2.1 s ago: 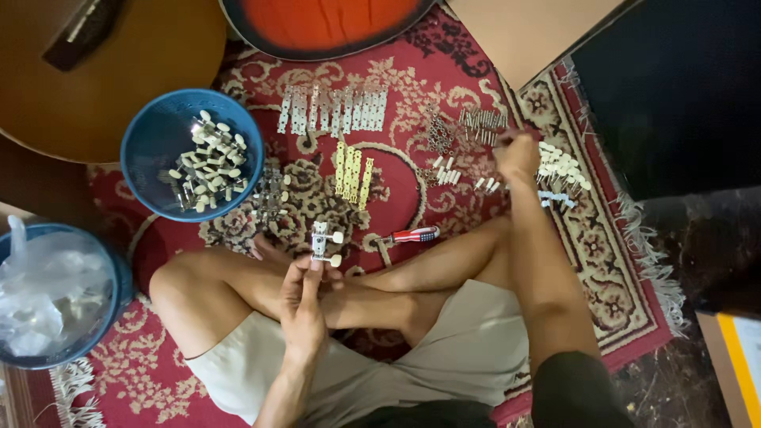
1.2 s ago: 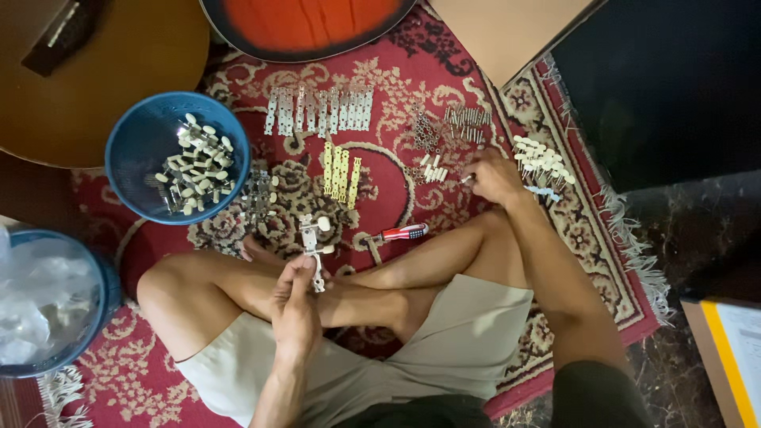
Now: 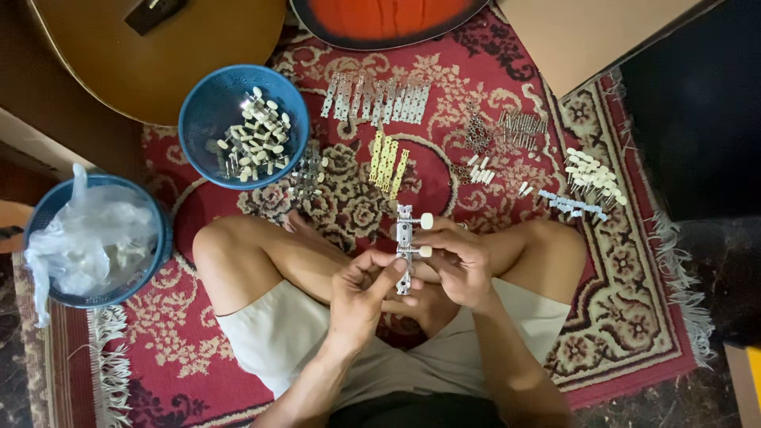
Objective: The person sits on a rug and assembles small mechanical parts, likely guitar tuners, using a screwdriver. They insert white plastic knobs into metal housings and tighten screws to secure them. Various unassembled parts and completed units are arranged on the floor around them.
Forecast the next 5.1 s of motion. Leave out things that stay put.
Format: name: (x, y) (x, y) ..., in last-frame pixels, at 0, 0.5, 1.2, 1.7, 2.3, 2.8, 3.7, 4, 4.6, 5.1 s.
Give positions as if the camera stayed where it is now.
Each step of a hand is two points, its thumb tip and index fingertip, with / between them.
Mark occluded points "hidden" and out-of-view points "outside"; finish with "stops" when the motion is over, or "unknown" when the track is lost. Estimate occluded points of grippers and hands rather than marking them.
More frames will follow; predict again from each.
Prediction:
metal guitar tuner plate with two white knobs: (404, 248) (405, 251) (403, 249) (403, 244) (405, 243) (377, 232) (375, 229) (371, 228) (366, 225) (363, 223)
left hand: (401, 265)/(402, 266) (403, 267)/(401, 275) (404, 258)/(400, 259) (407, 258)/(401, 260) (404, 254)/(404, 258) (372, 245)/(372, 252) (371, 238)/(369, 247) (368, 238)/(368, 247) (358, 232)/(358, 239) (364, 231)/(364, 238)
right hand: (418, 247)/(413, 241) (418, 252)/(408, 243) (406, 253)/(405, 247) (404, 250)/(402, 248) (401, 251)/(401, 247) (464, 186)/(466, 179) (466, 148)/(468, 144) (461, 142)/(467, 138) (412, 217)/(412, 214) (408, 216)/(411, 209)

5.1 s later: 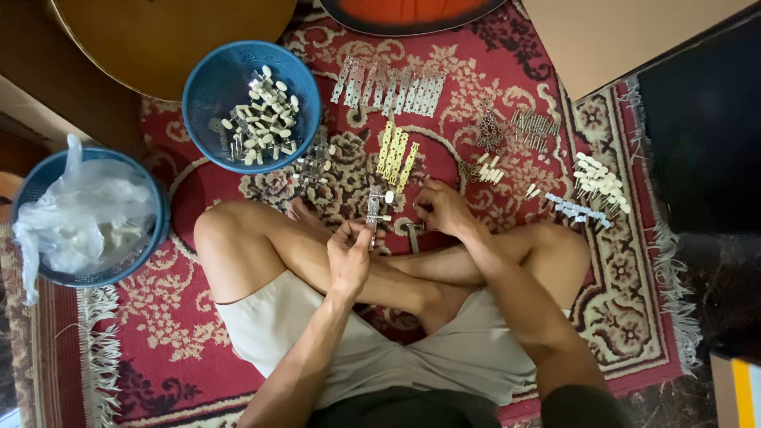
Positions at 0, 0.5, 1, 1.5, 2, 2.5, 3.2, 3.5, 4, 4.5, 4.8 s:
metal guitar tuner plate with two white knobs: (373, 216) (379, 222) (398, 227) (400, 229) (405, 231) (412, 229) (411, 233) (414, 234) stops
small metal gear: hidden (404, 223) (403, 228) (405, 230) (408, 232) (410, 233) (411, 237) hidden hidden hidden hidden
left hand: (374, 224)/(374, 231) (377, 230)/(376, 237) (399, 239)/(400, 245) (402, 242)/(401, 247) (403, 244)/(404, 249) (417, 254)/(411, 244) (407, 248)/(409, 250) (408, 249)/(410, 252) stops
right hand: (416, 210)/(419, 204) (409, 230)/(411, 223) (407, 237)/(404, 233) (420, 236)/(405, 235) (421, 241)/(405, 241) (421, 250)/(411, 246) (431, 251)/(410, 244) (426, 247)/(417, 244) stops

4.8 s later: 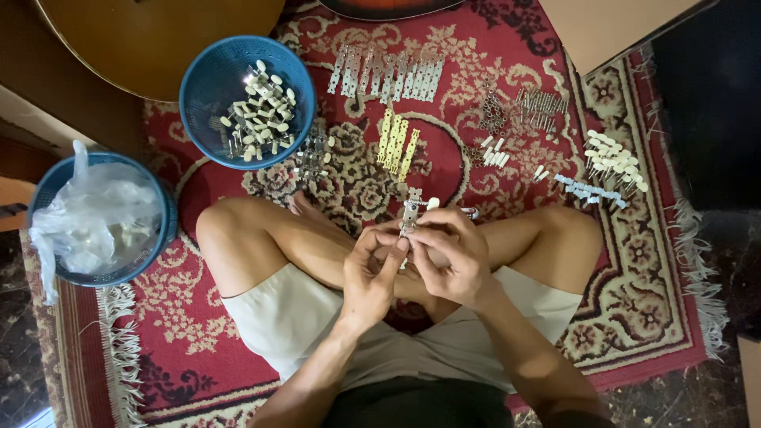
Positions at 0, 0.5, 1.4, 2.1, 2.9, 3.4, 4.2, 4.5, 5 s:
right hand: (412, 238)/(407, 235) (419, 240)/(425, 228) (414, 239)/(416, 234) (412, 239)/(417, 227) (406, 244)/(413, 233) (413, 242)/(420, 237) stops

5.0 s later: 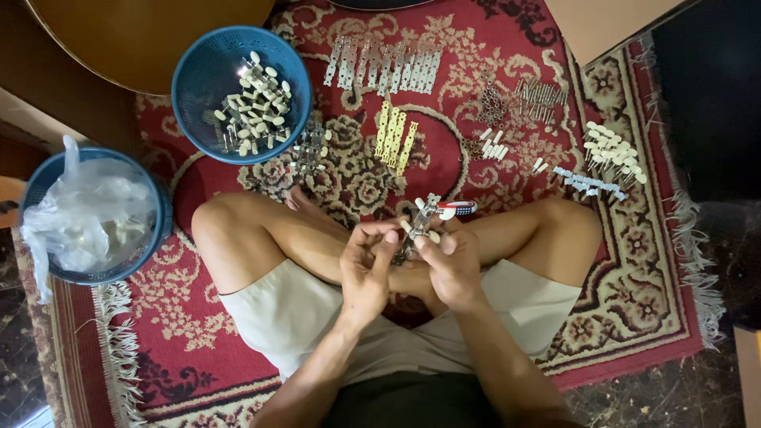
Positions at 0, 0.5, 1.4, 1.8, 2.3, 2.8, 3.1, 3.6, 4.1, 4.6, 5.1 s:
metal guitar tuner plate with two white knobs: (416, 229) (423, 234) (414, 228) (413, 231) (411, 229) (405, 231) (406, 230) (381, 227) (392, 232) (399, 234) (404, 236)
small metal gear: hidden hidden (413, 231) (413, 233) (410, 232) (404, 233) (405, 232) (380, 229) (390, 236) (398, 237) hidden
left hand: (393, 234)/(395, 229) (405, 236)/(407, 227) (411, 243)/(408, 231) (409, 242)/(405, 232) (410, 244)/(405, 229) (407, 248)/(401, 231) (415, 247)/(407, 230) (390, 242)/(383, 226) (398, 250)/(390, 232) stops
right hand: (416, 240)/(422, 233) (425, 244)/(427, 232) (411, 238)/(418, 228) (408, 245)/(416, 233) (412, 236)/(417, 228) (405, 244)/(408, 234) (419, 242)/(412, 225) (425, 190)/(422, 183) (418, 190)/(421, 184) (446, 226)/(445, 216) (413, 245)/(394, 224)

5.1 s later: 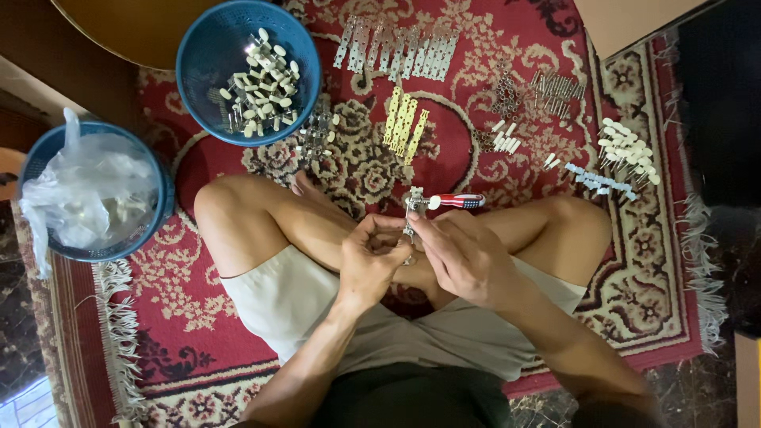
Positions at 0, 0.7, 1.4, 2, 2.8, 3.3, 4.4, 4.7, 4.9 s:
screwdriver with American flag handle: (451, 201) (451, 201) (451, 201) (451, 201) (498, 174) (461, 198) (434, 191) stops
left hand: (410, 243)/(406, 226) (422, 245)/(415, 230) (416, 246)/(412, 230) (410, 243)/(406, 225) (408, 244)/(403, 225) (408, 247)/(403, 228) (403, 229)/(400, 214) stops
right hand: (423, 236)/(405, 213) (433, 236)/(392, 222) (430, 237)/(393, 217) (466, 208)/(465, 192) (488, 187)/(498, 159) (473, 213)/(508, 164) (440, 202)/(464, 155) (440, 202)/(462, 156) (441, 204)/(459, 159)

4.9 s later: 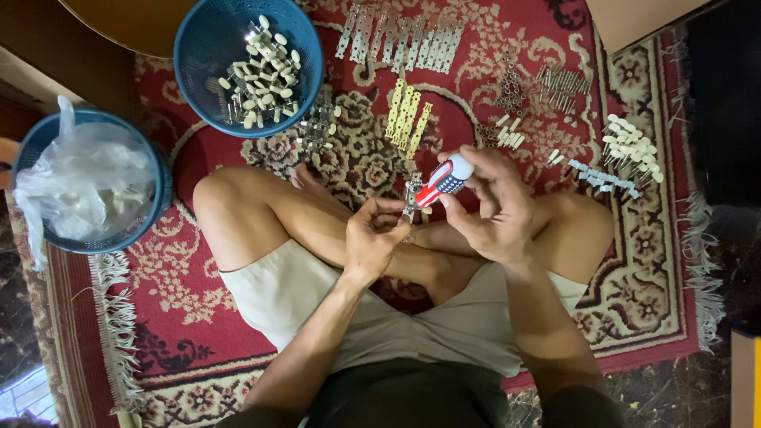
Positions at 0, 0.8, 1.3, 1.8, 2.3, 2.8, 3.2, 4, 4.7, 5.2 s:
metal guitar tuner plate with two white knobs: (409, 209) (414, 203) (415, 199) (410, 193) (408, 191) (408, 191) (406, 191) (385, 184) (400, 189) (402, 190)
screwdriver with American flag handle: (440, 183) (445, 217) (454, 222) (442, 238) (442, 234) (439, 228) (437, 235) (432, 223) (436, 227) (437, 228)
small white tuner post: hidden hidden hidden hidden hidden hidden hidden (369, 177) (384, 184) (386, 186)
left hand: (409, 224)/(405, 209) (413, 217)/(408, 201) (414, 213)/(410, 196) (416, 210)/(410, 191) (409, 209)/(405, 190) (409, 207)/(405, 191) (408, 208)/(404, 191) (381, 195)/(379, 187) (392, 201)/(393, 196) (394, 204)/(396, 196)
right hand: (445, 197)/(466, 152) (443, 231)/(457, 202) (457, 232)/(465, 201) (464, 259)/(458, 244) (448, 259)/(463, 254) (453, 242)/(458, 235) (457, 256)/(454, 247) (433, 243)/(444, 216) (430, 234)/(438, 218) (434, 239)/(446, 225)

